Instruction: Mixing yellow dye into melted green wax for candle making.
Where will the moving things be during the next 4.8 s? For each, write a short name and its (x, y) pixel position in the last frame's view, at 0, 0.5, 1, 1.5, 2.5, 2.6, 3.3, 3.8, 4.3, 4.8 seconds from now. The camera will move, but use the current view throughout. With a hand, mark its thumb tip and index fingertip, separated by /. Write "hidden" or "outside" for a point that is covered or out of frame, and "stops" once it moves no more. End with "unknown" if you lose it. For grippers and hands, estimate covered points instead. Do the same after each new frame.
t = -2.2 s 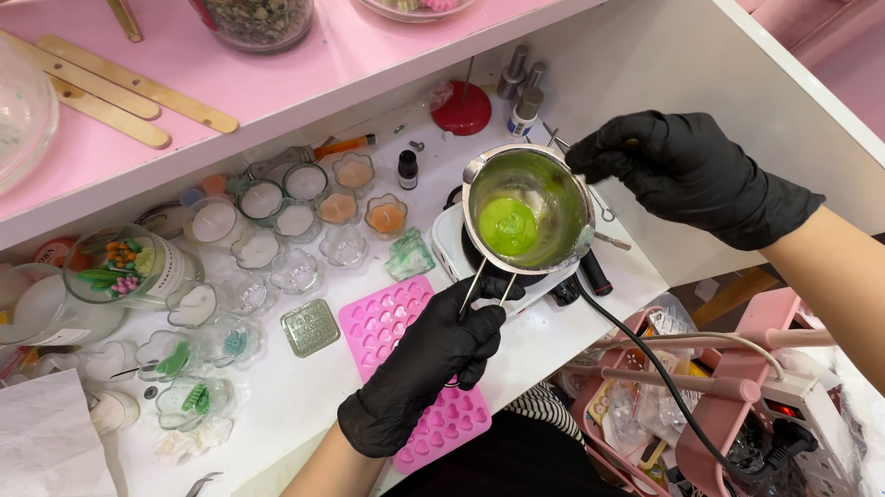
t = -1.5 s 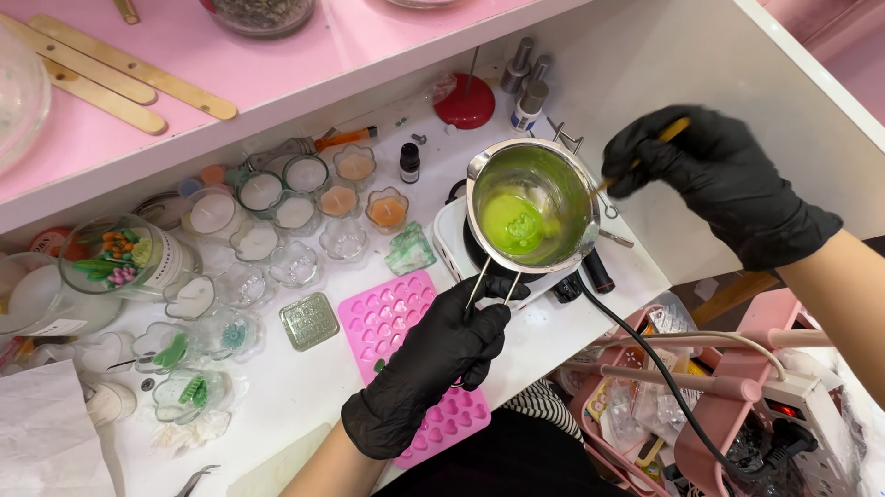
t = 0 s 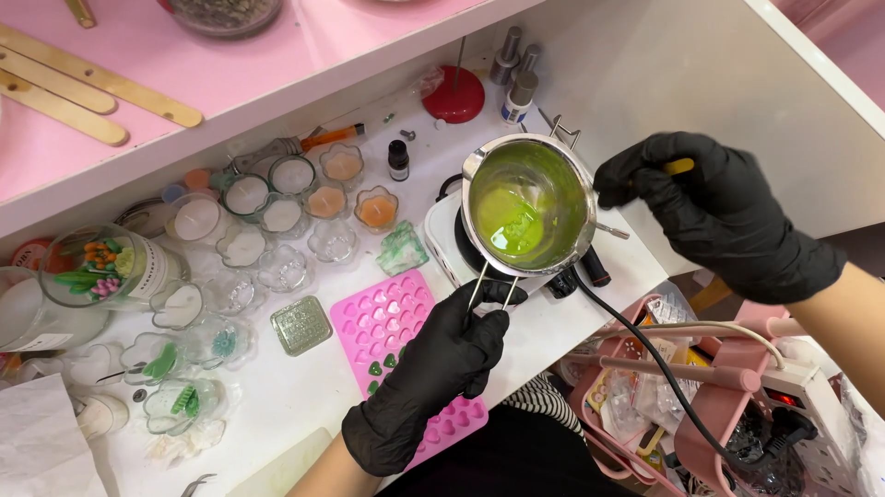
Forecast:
thin gold stirring spoon: (622, 192) (609, 203) (604, 194) (604, 224) (623, 216) (620, 230) (648, 224) (612, 222) (585, 261) (588, 155)
left hand: (506, 319)/(522, 300) (511, 324)/(525, 304) (510, 325)/(526, 303) (509, 323)/(525, 302) (517, 330)/(528, 304) (518, 330)/(528, 304) (521, 326)/(532, 303) (521, 329)/(531, 304) (523, 331)/(534, 306) (495, 310)/(482, 268)
right hand: (639, 183)/(629, 171) (638, 188)/(629, 173) (639, 185)/(633, 174) (641, 208)/(629, 192) (664, 213)/(656, 204) (658, 224)/(648, 216) (700, 221)/(683, 204) (638, 228)/(639, 221) (615, 261)/(604, 244) (619, 129)/(594, 132)

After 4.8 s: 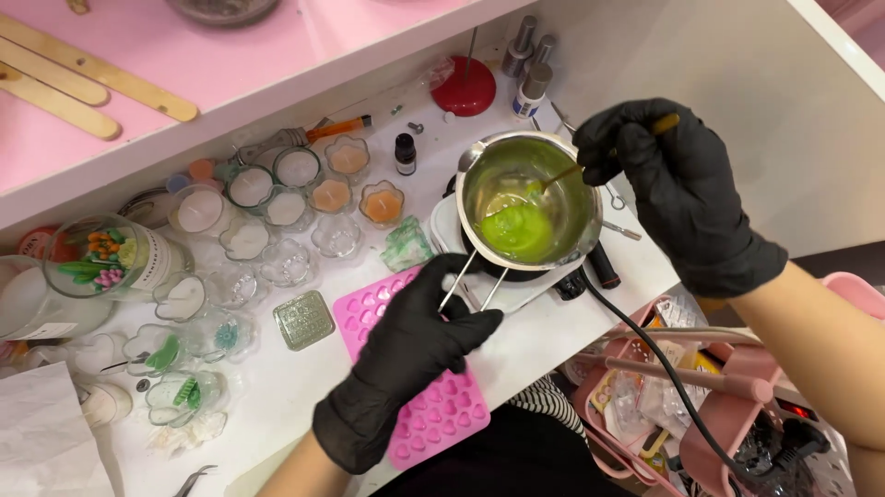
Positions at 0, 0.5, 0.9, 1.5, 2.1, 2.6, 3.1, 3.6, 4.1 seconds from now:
steel melting pot with wire handle: (528, 202) (536, 194) (541, 197) (537, 201) (533, 210) (535, 209) (534, 215) (529, 222) (531, 232)
thin gold stirring spoon: (595, 160) (570, 108) (520, 113) (506, 125) (565, 125) (527, 122) (509, 117) (499, 141) (477, 196)
left hand: (494, 317)/(482, 272) (443, 262)/(439, 212) (454, 254)/(443, 206) (455, 249)/(438, 196) (433, 250)/(439, 190) (419, 242)/(444, 186) (410, 232)/(451, 183) (416, 236)/(446, 189) (410, 234)/(442, 195)
right hand: (628, 134)/(601, 135) (568, 88)/(571, 56) (526, 87)/(518, 78) (511, 99)/(503, 98) (561, 120)/(560, 118) (539, 90)/(532, 86) (508, 81)/(508, 93) (493, 98)/(491, 101) (470, 197)/(464, 197)

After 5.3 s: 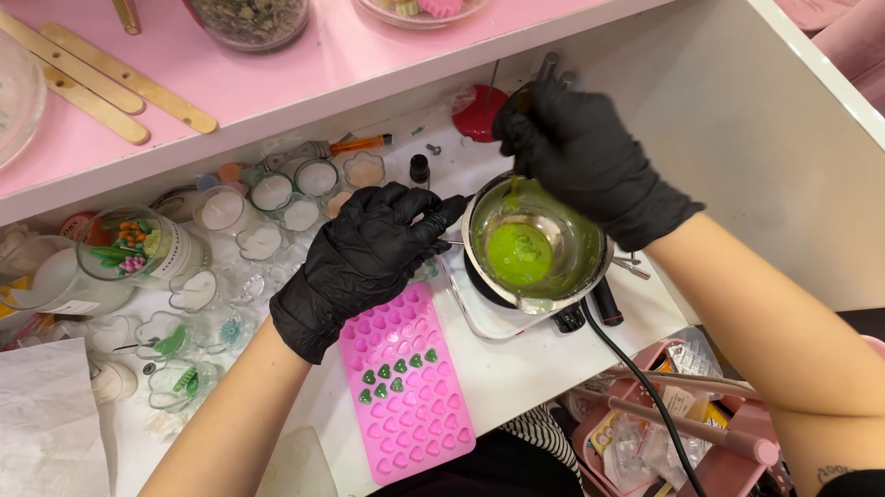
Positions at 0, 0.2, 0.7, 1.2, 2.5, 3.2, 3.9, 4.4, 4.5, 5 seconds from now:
steel melting pot with wire handle: (536, 239) (531, 242) (538, 240) (542, 233) (538, 228) (540, 229) (544, 228) (552, 232) (551, 232) (559, 235)
thin gold stirring spoon: (520, 149) (483, 175) (520, 166) (565, 147) (558, 144) (514, 162) (655, 182) (636, 251) (624, 276) (626, 289)
left hand: (434, 248)/(462, 202) (434, 246)/(460, 202) (433, 256)/(462, 209) (454, 294)/(460, 241) (468, 299)/(462, 245) (470, 299)/(463, 244) (519, 335)/(532, 341) (544, 349)/(548, 350) stops
right hand: (505, 121)/(503, 127) (483, 157)/(478, 167) (527, 150)/(513, 160) (561, 115)/(565, 99) (546, 117)/(548, 106) (515, 126)/(511, 118) (682, 144)/(663, 115) (662, 260)/(641, 241) (651, 289)/(629, 273) (650, 295)/(651, 291)

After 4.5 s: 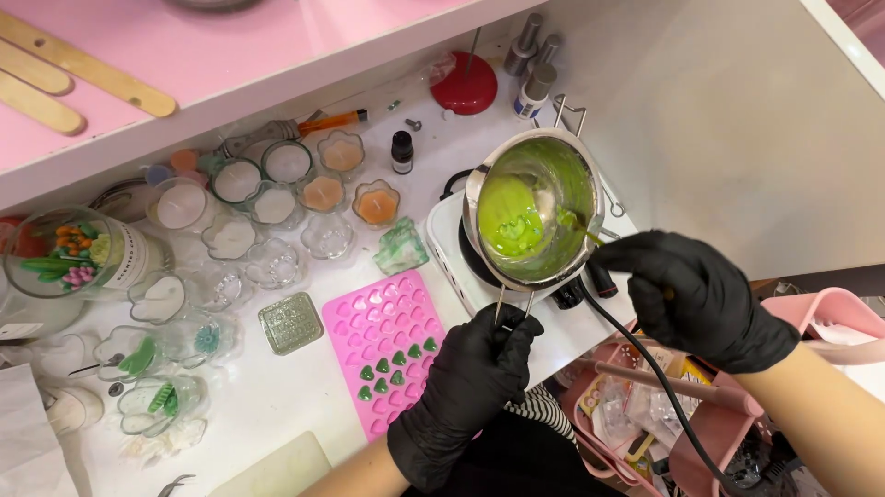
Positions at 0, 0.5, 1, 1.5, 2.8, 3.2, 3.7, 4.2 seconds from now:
thin gold stirring spoon: (611, 253) (616, 267) (628, 255) (626, 260) (578, 262) (585, 270) (597, 283) (598, 275)
right hand: (639, 265)/(616, 249) (642, 273)/(642, 267) (665, 233)/(625, 252) (661, 254)/(626, 266) (587, 248)/(567, 261) (606, 252)/(581, 268) (631, 271)/(609, 276) (653, 266)/(619, 266)

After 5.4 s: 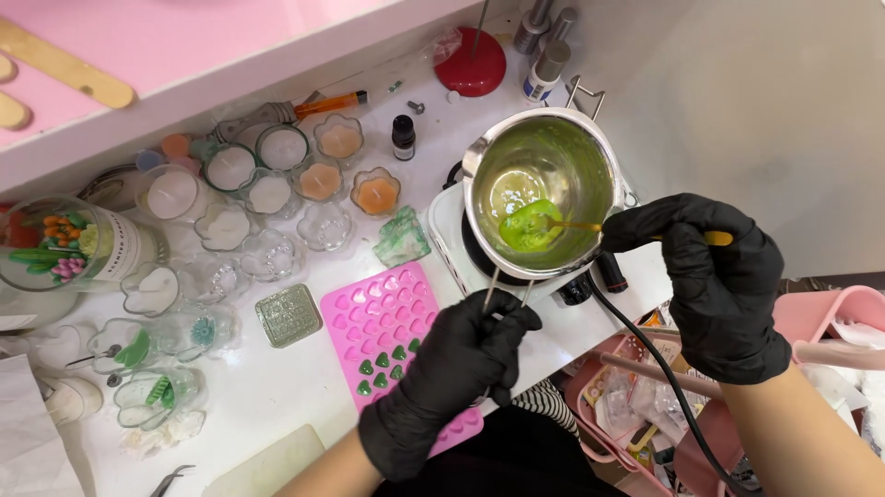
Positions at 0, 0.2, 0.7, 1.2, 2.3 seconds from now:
thin gold stirring spoon: (626, 231) (600, 251) (594, 205) (608, 190) (561, 175)
left hand: (522, 319)/(531, 327) (509, 317)/(520, 328) (506, 312)/(519, 324) (484, 287)/(508, 308) (479, 293)/(498, 312)
right hand: (670, 229)/(647, 231) (635, 246)/(618, 244) (619, 228)/(611, 201) (630, 168)/(612, 155) (602, 155)/(569, 113)

